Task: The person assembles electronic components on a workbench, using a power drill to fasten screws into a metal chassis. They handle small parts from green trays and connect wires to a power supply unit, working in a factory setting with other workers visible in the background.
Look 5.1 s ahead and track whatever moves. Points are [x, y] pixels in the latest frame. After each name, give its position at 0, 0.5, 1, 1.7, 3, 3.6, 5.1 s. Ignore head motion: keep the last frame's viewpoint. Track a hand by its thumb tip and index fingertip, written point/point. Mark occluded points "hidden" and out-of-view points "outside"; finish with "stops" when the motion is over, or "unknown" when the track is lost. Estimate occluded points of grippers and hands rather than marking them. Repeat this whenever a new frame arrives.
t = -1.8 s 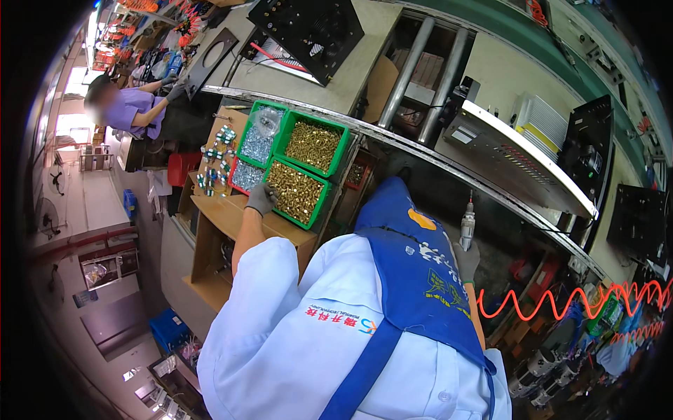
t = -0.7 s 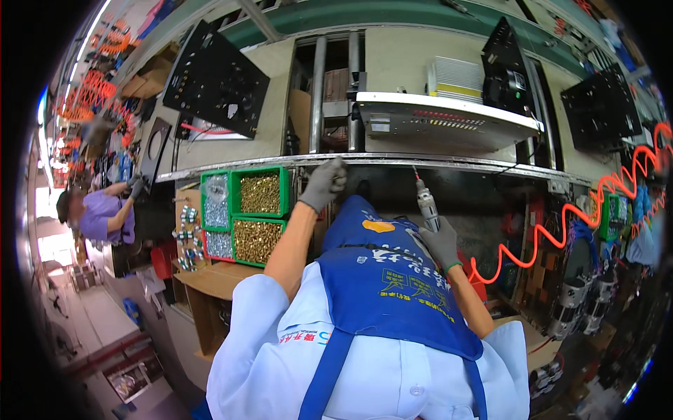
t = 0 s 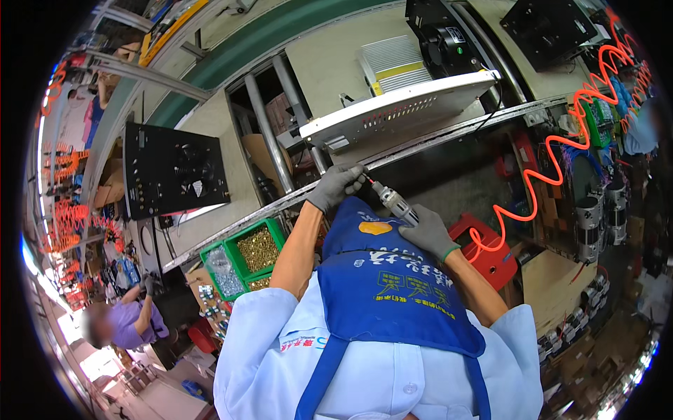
silver pneumatic screwdriver: [396, 205] [382, 182] [379, 186] [383, 201] [380, 190] [382, 204] [376, 194]
orange coiled air hose: [552, 168] [539, 165] [551, 179] [545, 182] [534, 190] [518, 197] [501, 193]
left hand: [359, 165]/[365, 173] [310, 168]/[312, 177] [342, 112]/[346, 118] [367, 114]/[363, 123] [289, 156]/[292, 161] [360, 164]/[361, 173] [361, 156]/[363, 163]
right hand: [402, 228]/[410, 217] [381, 201]/[391, 196] [374, 203]/[385, 202] [373, 208]/[383, 208] [375, 208]/[386, 206] [380, 223]/[393, 219] [376, 214]/[387, 208]

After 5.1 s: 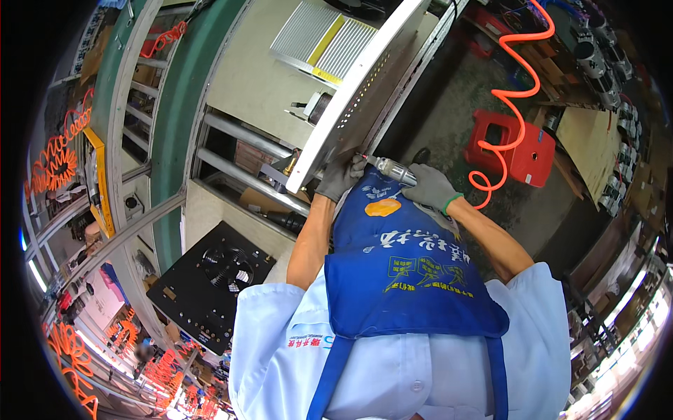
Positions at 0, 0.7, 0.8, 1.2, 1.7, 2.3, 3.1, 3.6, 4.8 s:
silver pneumatic screwdriver: [394, 171] [394, 173] [389, 169] [383, 166] [387, 165] [384, 162] [381, 163] [412, 169] [398, 141]
orange coiled air hose: [510, 97] [519, 106] [518, 117] [500, 109] [505, 116] [497, 124] [460, 102] [507, 93] [505, 98]
left hand: [354, 145]/[360, 149] [348, 147]/[358, 152] [351, 151]/[359, 156] [278, 174]/[283, 174] [308, 115]/[315, 125] [314, 121]/[318, 130] [294, 181]/[300, 186] [360, 142]/[367, 146] [359, 117]/[364, 114]
right hand: [407, 192]/[413, 176] [405, 194]/[411, 181] [400, 190]/[407, 180] [391, 184]/[398, 174] [395, 184]/[403, 173] [389, 179]/[398, 168] [388, 181]/[395, 169] [423, 189]/[428, 176] [404, 159]/[413, 150]

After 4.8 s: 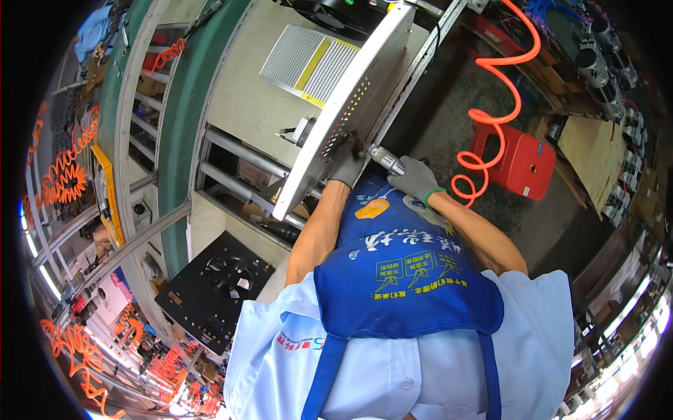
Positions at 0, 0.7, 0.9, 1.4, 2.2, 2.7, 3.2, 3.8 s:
orange coiled air hose: [496, 115] [490, 118] [478, 114] [495, 100] [510, 81] [507, 76] [514, 70] [513, 66]

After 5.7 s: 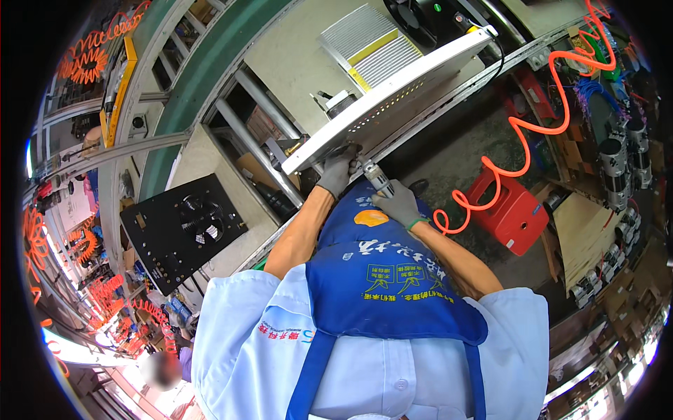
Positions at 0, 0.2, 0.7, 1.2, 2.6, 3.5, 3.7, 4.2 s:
silver pneumatic screwdriver: [377, 178] [377, 178] [376, 180] [379, 181] [375, 178] [460, 180] [487, 158] [534, 85]
orange coiled air hose: [520, 126] [522, 128] [520, 133] [524, 140] [511, 129] [592, 142] [599, 106] [604, 43]
left hand: [356, 145]/[359, 148] [356, 146]/[355, 148] [356, 145]/[358, 147] [360, 146]/[363, 149] [359, 149]/[357, 153] [364, 164]/[366, 162] [364, 168]/[363, 164] [358, 155]/[359, 148]
right hand: [374, 198]/[386, 191] [373, 196]/[385, 190] [372, 194]/[383, 189] [374, 199]/[387, 192] [372, 194]/[384, 190] [460, 199]/[468, 196] [490, 176]/[495, 173] [532, 84]/[533, 89]

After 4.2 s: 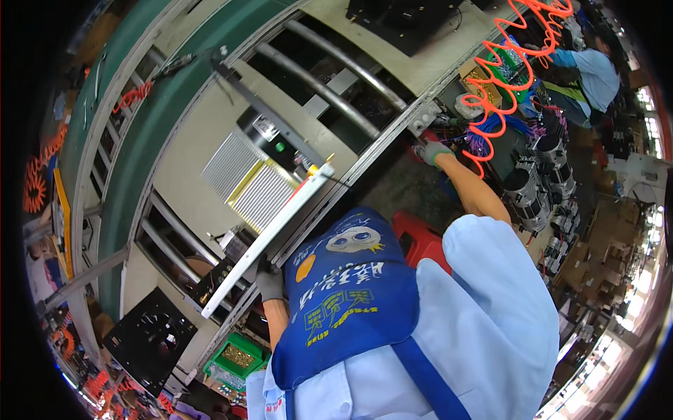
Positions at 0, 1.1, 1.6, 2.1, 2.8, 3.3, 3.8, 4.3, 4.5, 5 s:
silver pneumatic screwdriver: [420, 150] [430, 138] [430, 138] [430, 138] [430, 138] [430, 138] hidden hidden hidden hidden
orange coiled air hose: [494, 94] [486, 76] stops
blue wire with pink terminals: hidden hidden hidden [433, 169] [388, 198] [333, 232] [158, 182] [183, 231] [188, 230] [192, 227]
left hand: [265, 261]/[265, 252] [329, 212]/[328, 212] [373, 205]/[371, 204] [409, 195]/[406, 189] [341, 238]/[338, 233] [311, 274]/[306, 275] [165, 271]/[172, 267] [204, 266]/[208, 265] [204, 272]/[209, 269] [210, 280]/[214, 279]
right hand: [417, 150]/[421, 151] [441, 147]/[441, 145] [442, 140]/[437, 140] [416, 190]/[406, 192] [459, 98]/[459, 100] [477, 110]/[480, 112] [498, 114]/[504, 118] [387, 125]/[390, 120] [254, 168]/[256, 157] [221, 273]/[225, 272]

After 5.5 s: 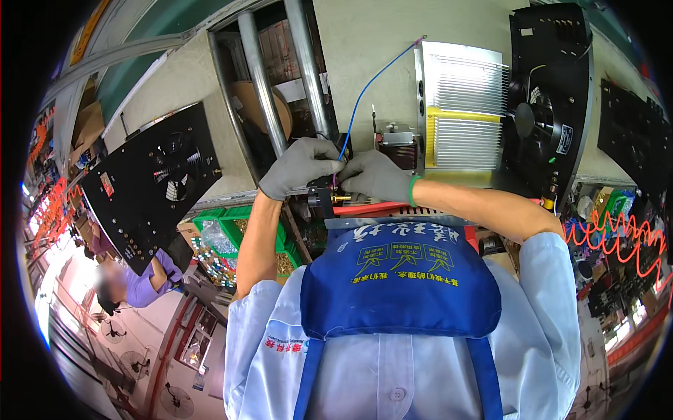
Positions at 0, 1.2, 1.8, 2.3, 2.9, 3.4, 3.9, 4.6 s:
blue wire with pink terminals: [367, 86] [385, 70] [379, 72] [370, 77] [357, 81] [356, 83] stops
left hand: [337, 168]/[337, 165] [326, 150]/[327, 150] [324, 150]/[329, 147] [326, 153]/[331, 149] [334, 152]/[335, 149] [334, 159]/[335, 157] stops
right hand: [346, 185]/[343, 186] [327, 171]/[332, 160] [330, 179]/[332, 173] [330, 182]/[336, 172] [334, 177]/[342, 182] [353, 187]/[343, 184] [351, 187]/[340, 183] [340, 188]/[337, 183]

